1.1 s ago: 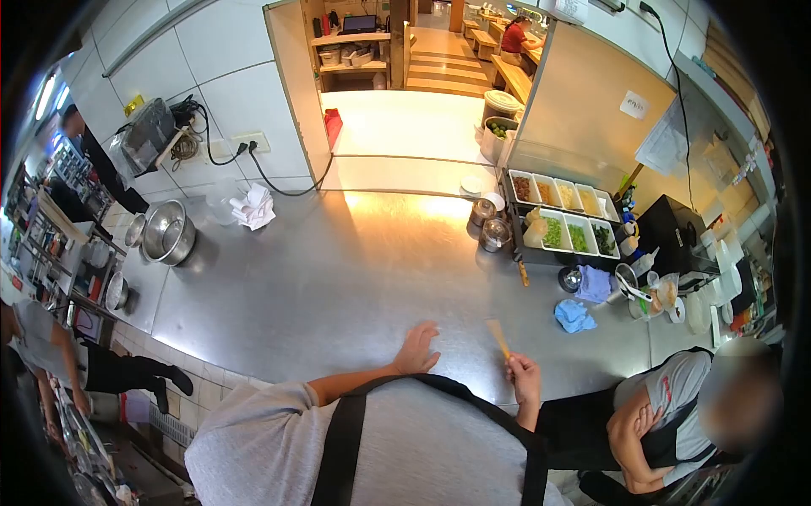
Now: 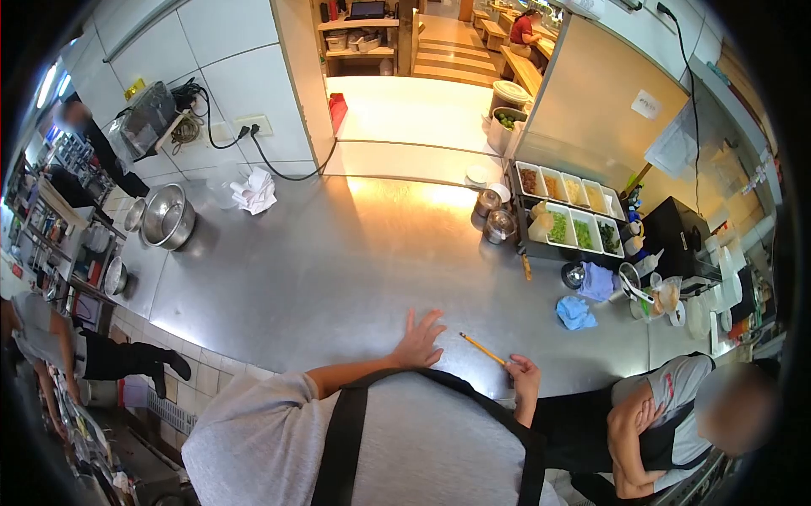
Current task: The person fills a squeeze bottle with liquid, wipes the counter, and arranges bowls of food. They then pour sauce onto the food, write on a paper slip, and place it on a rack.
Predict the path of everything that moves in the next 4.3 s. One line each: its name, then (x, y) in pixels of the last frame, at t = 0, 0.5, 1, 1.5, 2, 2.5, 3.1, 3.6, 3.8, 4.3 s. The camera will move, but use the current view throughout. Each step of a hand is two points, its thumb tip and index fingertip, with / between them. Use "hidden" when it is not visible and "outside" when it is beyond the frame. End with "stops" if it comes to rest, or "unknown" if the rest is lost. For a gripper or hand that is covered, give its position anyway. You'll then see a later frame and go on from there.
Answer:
yellow pencil: (485, 350) (511, 352) (481, 357) (482, 357) (472, 363) (469, 365) (467, 366) (465, 369) (464, 366) (474, 362)
right hand: (506, 364)/(510, 358) (514, 360)/(516, 350) (504, 363)/(509, 355) (503, 367)/(507, 357) (497, 368)/(503, 357) (496, 370)/(499, 360) (493, 370)/(497, 360) (491, 369)/(496, 361) (490, 366)/(494, 357) (501, 363)/(505, 358)

